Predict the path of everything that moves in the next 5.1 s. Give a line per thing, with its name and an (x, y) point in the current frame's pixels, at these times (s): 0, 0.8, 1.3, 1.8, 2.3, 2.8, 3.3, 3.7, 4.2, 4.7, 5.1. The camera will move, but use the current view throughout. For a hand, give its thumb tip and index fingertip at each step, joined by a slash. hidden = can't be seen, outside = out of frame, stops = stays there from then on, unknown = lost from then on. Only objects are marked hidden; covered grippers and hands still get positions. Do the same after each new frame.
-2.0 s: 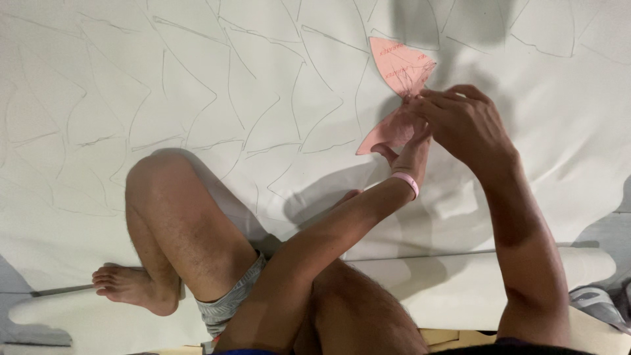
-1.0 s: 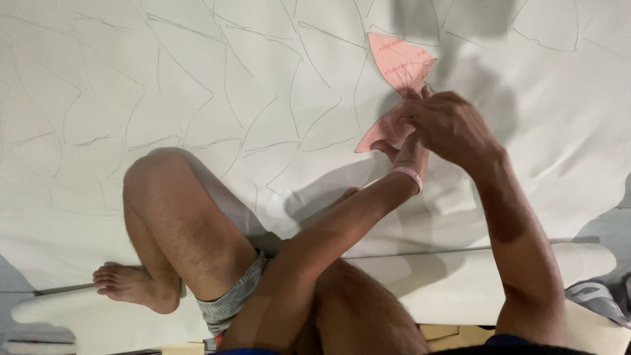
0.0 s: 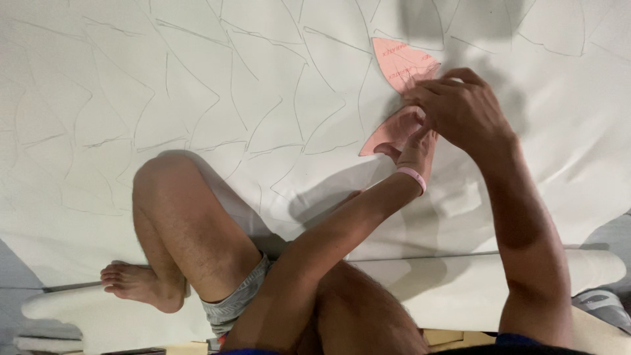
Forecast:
thin pen refill: hidden (426, 59) (442, 72) (391, 45) (454, 79) (424, 135) (372, 167) (420, 155) (421, 152) (422, 150) (422, 137)
left hand: (372, 148)/(425, 118) (376, 144)/(439, 112) (392, 123)/(417, 98) (381, 118)/(414, 91) (369, 125)/(410, 99) (374, 129)/(413, 101) (378, 136)/(414, 101) (382, 152)/(413, 101) (378, 148)/(410, 101) (374, 125)/(409, 102) (375, 136)/(408, 103)
right hand: (414, 108)/(411, 98) (447, 68)/(437, 76) (459, 78)/(451, 84) (423, 38)/(409, 42) (472, 80)/(464, 85) (430, 153)/(423, 152) (391, 182)/(382, 182) (430, 167)/(423, 169) (415, 171)/(404, 174) (433, 152)/(429, 154) (428, 152)/(425, 154)

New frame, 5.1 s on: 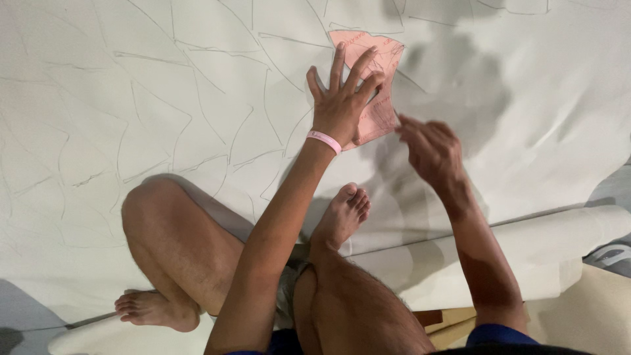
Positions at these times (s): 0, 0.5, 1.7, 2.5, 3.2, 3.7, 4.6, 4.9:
pink paper pattern template: (379, 88) (379, 88) (370, 83) (417, 109) (403, 102) (400, 98) (390, 103) (390, 103)
thin pen refill: (397, 115) (355, 156) (467, 150) hidden hidden hidden hidden hidden
left hand: (355, 123)/(378, 83) (355, 121)/(378, 79) (336, 66)/(324, 41) (338, 110)/(332, 98) (374, 152)/(367, 83) (371, 148)/(362, 82) (378, 148)/(404, 111) (375, 153)/(405, 114)
right hand: (407, 130)/(403, 133) (375, 167)/(368, 165) (494, 166)/(483, 159) (398, 168)/(421, 120) (391, 161)/(413, 110) (390, 159)/(411, 107) (377, 162)/(357, 163) (382, 135)/(371, 135)

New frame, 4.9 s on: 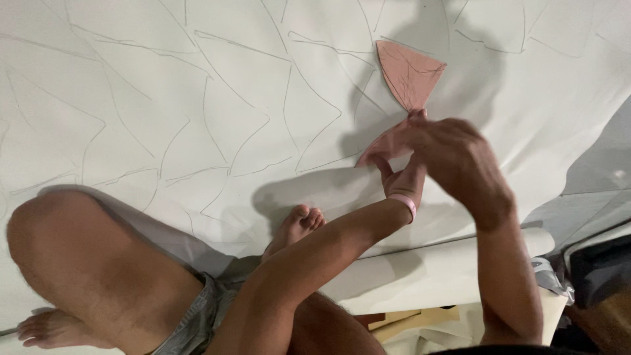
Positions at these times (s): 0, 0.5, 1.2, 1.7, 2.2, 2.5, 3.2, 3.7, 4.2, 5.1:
thin pen refill: hidden hidden (454, 82) (419, 156) (369, 179) (424, 163) (366, 176) (367, 179) (416, 166) (425, 161)
left hand: (371, 157)/(410, 130) (366, 158)/(407, 132) (365, 158)/(405, 134) (376, 146)/(401, 134) (373, 164)/(406, 142) stops
right hand: (409, 147)/(400, 144) (406, 92)/(407, 90) (475, 96)/(464, 95) (427, 177)/(421, 172) (395, 193)/(385, 193) (441, 180)/(431, 178) (384, 194)/(373, 194) (387, 196)/(376, 197) (424, 181)/(415, 181) (440, 169)/(433, 170)

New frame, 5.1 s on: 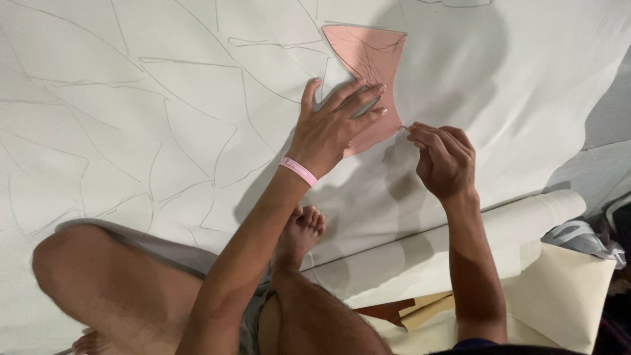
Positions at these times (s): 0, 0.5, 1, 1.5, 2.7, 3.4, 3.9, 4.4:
pink paper pattern template: (384, 89) (384, 89) (384, 89) (384, 89) (384, 89) (470, 98) (553, 94) (553, 94)
thin pen refill: (405, 128) (402, 63) (403, 130) (383, 101) (473, 56) hidden hidden hidden
left hand: (353, 148)/(381, 114) (351, 146)/(377, 113) (348, 134)/(375, 110) (350, 150)/(389, 126) (374, 120)/(362, 86) (401, 168)/(419, 149) (261, 99)/(249, 87) (412, 196)/(396, 184)
right hand: (424, 133)/(416, 136) (429, 70)/(415, 70) (432, 144)/(416, 142) (393, 118)/(389, 115) (512, 93)/(489, 88) (471, 181)/(475, 179) (459, 172)/(469, 165) (491, 134)/(517, 124)

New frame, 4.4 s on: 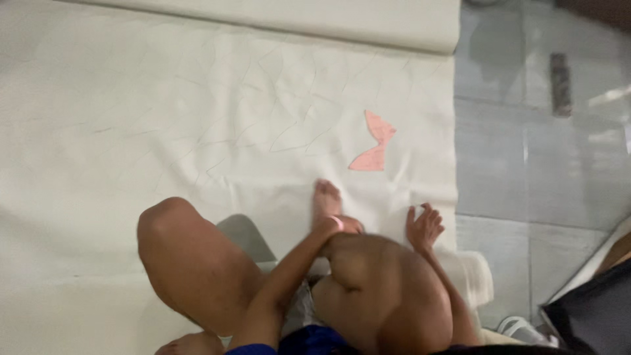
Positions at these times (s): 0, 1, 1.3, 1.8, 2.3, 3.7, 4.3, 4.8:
pink paper pattern template: (381, 144) (374, 165) (373, 156) (368, 155) (366, 159) (349, 155) stops
left hand: (363, 232)/(354, 228) (335, 184)/(330, 184) (343, 191)/(348, 155) (341, 194)/(347, 156) (339, 195)/(347, 156) (331, 198)/(354, 174) (366, 194)/(368, 176) (349, 257)/(365, 237)
right hand: (411, 206)/(426, 202) (362, 207)/(374, 180) (362, 205)/(373, 178) (360, 207)/(369, 181) (358, 207)/(366, 182) (335, 186)/(329, 189) (351, 137)/(347, 136) (363, 136)/(358, 136)

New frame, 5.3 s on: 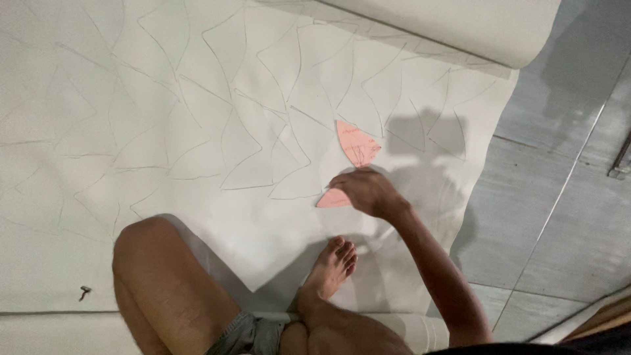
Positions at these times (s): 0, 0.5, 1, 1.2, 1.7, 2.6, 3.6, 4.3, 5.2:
thin pen refill: (328, 185) (363, 174) (392, 171) (383, 159) (365, 148) (333, 129) hidden hidden (326, 119)
left hand: (323, 278)/(353, 256) (334, 258)/(353, 233) (333, 199)/(358, 163) (337, 189)/(355, 161) (335, 187)/(363, 159) (329, 192)/(364, 163) (327, 190)/(362, 162) (331, 195)/(360, 171) (312, 192)/(356, 166)
right hand: (348, 182)/(335, 184) (377, 178)/(367, 180) (421, 177)/(410, 174) (410, 161)/(400, 158) (338, 207)/(328, 201) (346, 129)/(339, 129) (342, 138)/(337, 136) (346, 167)/(341, 161) (342, 126)/(338, 126)

